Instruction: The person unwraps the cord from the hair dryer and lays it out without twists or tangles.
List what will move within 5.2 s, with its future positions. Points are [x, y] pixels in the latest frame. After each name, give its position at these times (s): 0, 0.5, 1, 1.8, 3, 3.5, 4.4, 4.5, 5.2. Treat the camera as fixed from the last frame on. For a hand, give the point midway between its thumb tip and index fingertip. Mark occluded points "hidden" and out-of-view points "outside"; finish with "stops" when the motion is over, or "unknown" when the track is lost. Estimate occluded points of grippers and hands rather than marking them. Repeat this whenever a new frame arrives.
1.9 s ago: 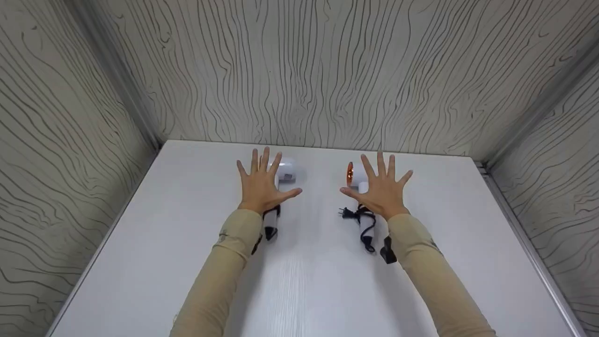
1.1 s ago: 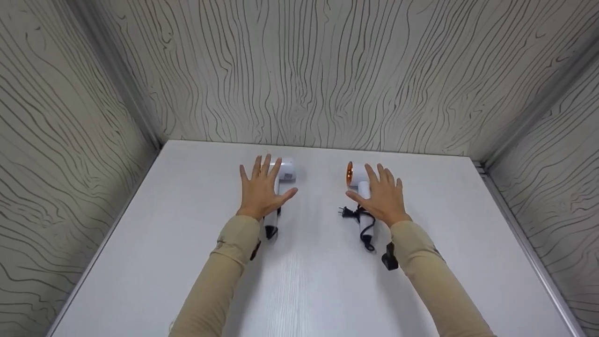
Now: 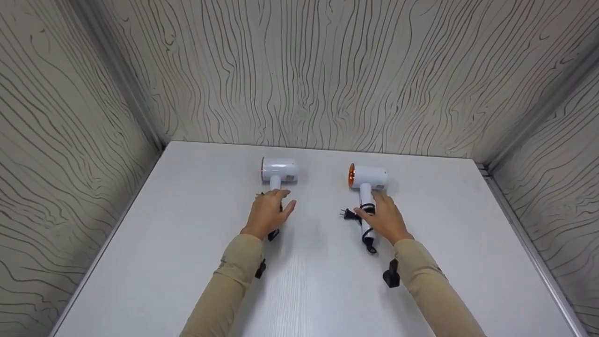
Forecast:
white hair dryer with copper ring and black cord: [366, 189] [366, 189] [366, 189] [365, 189] [366, 190] [357, 186] [334, 189] [331, 189] [316, 195]
left hand: [299, 205] [301, 217] [304, 225] [306, 232] [305, 230] [302, 226] [302, 216] [303, 214] [300, 207]
right hand: [372, 208] [374, 217] [376, 219] [372, 222] [380, 222] [375, 218] [360, 217] [358, 218] [347, 221]

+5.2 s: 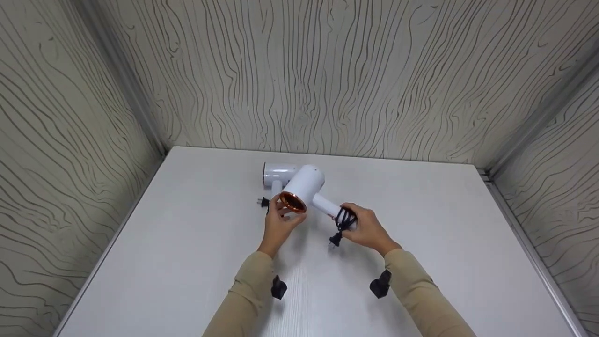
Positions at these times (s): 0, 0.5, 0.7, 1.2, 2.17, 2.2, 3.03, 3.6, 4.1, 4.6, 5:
white hair dryer with copper ring and black cord: [317, 200] [312, 204] [311, 205] [305, 204] [304, 200] [304, 201] [302, 207] [305, 205] stops
left hand: [301, 212] [299, 212] [298, 213] [292, 213] [284, 208] [284, 208] [279, 213] [281, 207] stops
right hand: [348, 227] [343, 230] [342, 229] [342, 228] [341, 225] [341, 225] [340, 228] [342, 227] [349, 226] [359, 222] [360, 224]

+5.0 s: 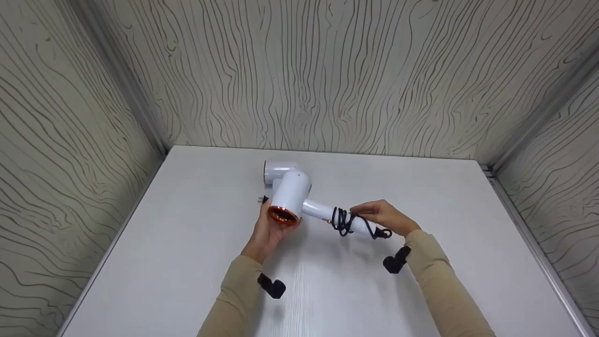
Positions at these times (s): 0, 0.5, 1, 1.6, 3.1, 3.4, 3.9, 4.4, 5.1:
white hair dryer with copper ring and black cord: [309, 207] [309, 207] [310, 208] [305, 210] [296, 200] [294, 197] [289, 193] [288, 187] [289, 185]
left hand: [284, 206] [286, 206] [286, 207] [282, 208] [271, 205] [269, 204] [264, 203] [263, 198] [266, 198]
right hand: [362, 222] [361, 229] [357, 229] [367, 221] [377, 224] [383, 238] [386, 250] [386, 250] [391, 241]

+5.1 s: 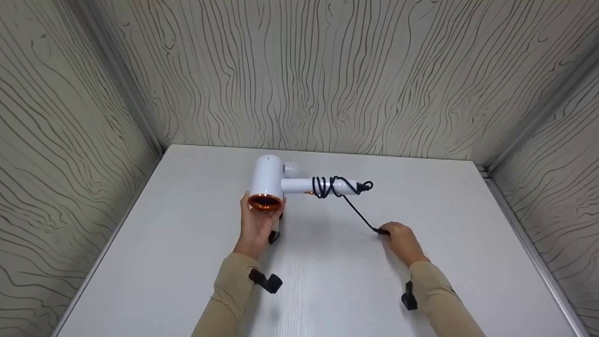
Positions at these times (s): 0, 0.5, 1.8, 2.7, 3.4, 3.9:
white hair dryer with copper ring and black cord: [287, 185] [290, 189] [297, 191] [298, 193] [300, 200] [298, 200]
left hand: [264, 198] [267, 199] [274, 200] stops
right hand: [388, 241] [387, 239] [369, 222] [368, 220] [375, 207] [380, 204]

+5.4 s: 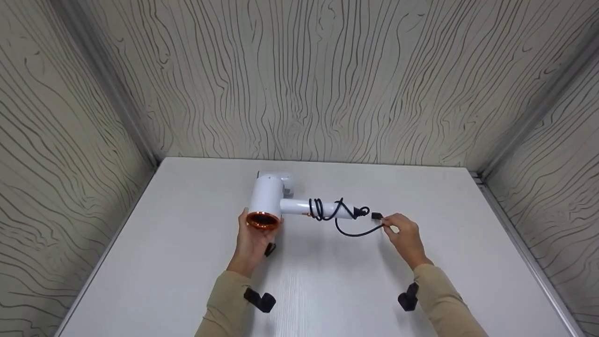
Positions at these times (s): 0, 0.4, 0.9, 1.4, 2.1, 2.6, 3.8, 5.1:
right hand: [389, 232] [389, 239] [389, 248] [391, 249] [383, 246] [375, 244] [362, 242] [378, 213]

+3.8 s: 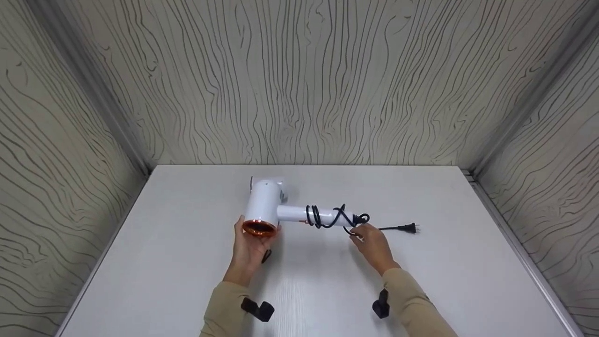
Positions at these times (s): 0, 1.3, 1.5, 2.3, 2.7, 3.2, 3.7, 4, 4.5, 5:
right hand: [358, 244] [372, 215] [376, 210] [389, 227] [388, 240] [391, 246] [389, 248] [386, 249] [385, 251] [383, 253]

